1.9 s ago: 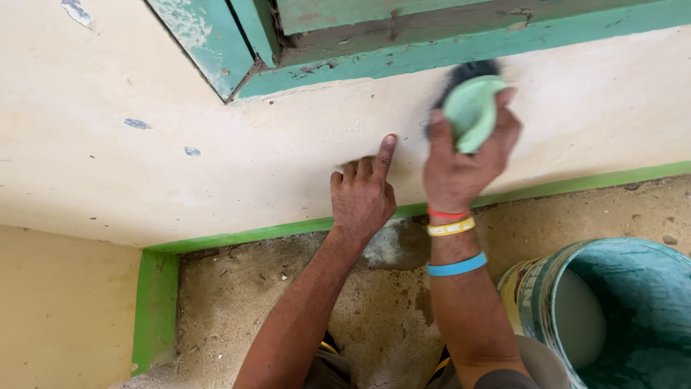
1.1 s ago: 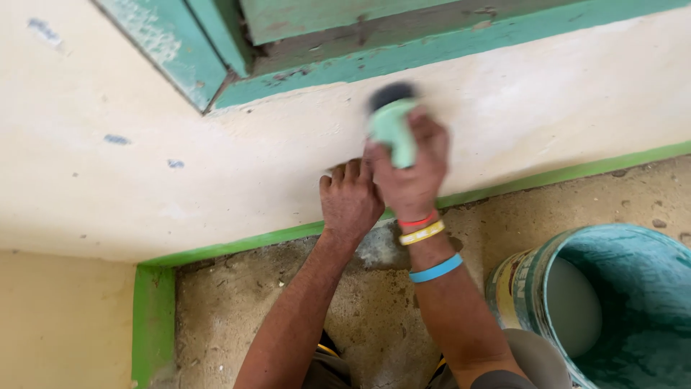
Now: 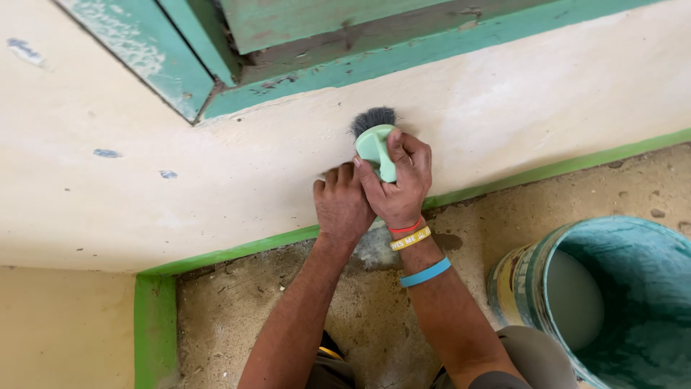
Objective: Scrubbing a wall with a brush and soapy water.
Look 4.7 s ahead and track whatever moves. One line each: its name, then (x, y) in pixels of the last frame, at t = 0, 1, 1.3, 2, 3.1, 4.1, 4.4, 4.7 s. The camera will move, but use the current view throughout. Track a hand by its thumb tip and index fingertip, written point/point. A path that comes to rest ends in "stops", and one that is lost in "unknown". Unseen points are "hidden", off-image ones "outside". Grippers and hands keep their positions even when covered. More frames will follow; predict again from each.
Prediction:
light green scrub brush: (376, 144) (389, 147) (413, 140) (425, 141) (395, 160) (404, 161) (404, 145) (428, 134)
left hand: (368, 179)/(358, 140) (362, 181)/(358, 140) (364, 182)/(360, 140) (367, 182)/(362, 140) (372, 179)/(367, 141) (355, 186)/(366, 139) (353, 186)/(365, 139) (341, 175)/(337, 140)
right hand: (372, 155)/(394, 133) (381, 156)/(414, 132) (391, 150)/(426, 129) (402, 149)/(435, 134) (384, 166)/(415, 149) (388, 168)/(426, 147) (383, 155)/(428, 130) (400, 144)/(447, 123)

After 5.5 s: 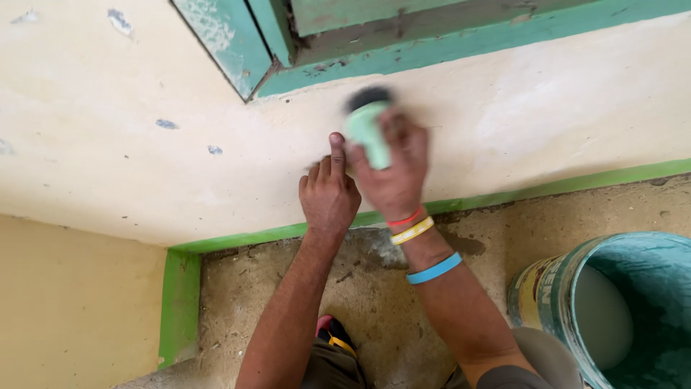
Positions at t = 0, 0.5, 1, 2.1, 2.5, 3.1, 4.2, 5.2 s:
light green scrub brush: (369, 125) (428, 101) (417, 154) (413, 188) (414, 196) (524, 198) outside outside
teal plastic bucket: (613, 316) (613, 316) (613, 316) (613, 316) (613, 316) (613, 316) (613, 316) (643, 382)
left hand: (340, 169)/(331, 134) (335, 168)/(329, 131) (353, 167)/(343, 134) (372, 196)/(389, 167) (391, 199)/(398, 169) (478, 206)/(496, 162) outside (622, 332)/(627, 307)
right hand: (363, 138)/(393, 106) (394, 119)/(435, 86) (404, 162)/(439, 142) (398, 194)/(429, 179) (399, 201)/(431, 182) (495, 207)/(563, 178) outside outside

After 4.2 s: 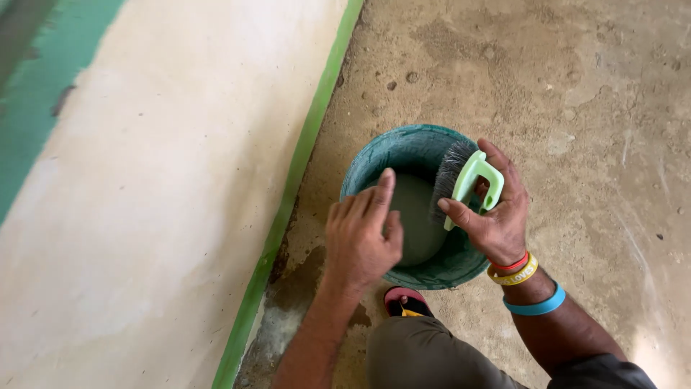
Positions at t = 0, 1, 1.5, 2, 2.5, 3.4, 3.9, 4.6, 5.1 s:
light green scrub brush: (468, 186) (500, 188) (499, 189) (511, 175) (512, 176) (457, 165) (444, 184) (460, 215) (462, 194)
teal plastic bucket: (419, 207) (455, 177) (453, 179) (467, 162) (474, 157) (444, 191) stops
left hand: (395, 212)/(386, 170) (396, 190)/(382, 171) (391, 186)/(383, 169) (405, 173)/(396, 156) (414, 162)/(408, 145) (458, 338)/(452, 334) unknown
right hand: (443, 203)/(477, 148) (496, 178)/(500, 177) (495, 181)/(499, 181) (507, 169)/(513, 167) (510, 169)/(514, 172) (454, 175)/(457, 153) (442, 197)/(444, 173) (455, 226)/(459, 204) (454, 201)/(458, 182)

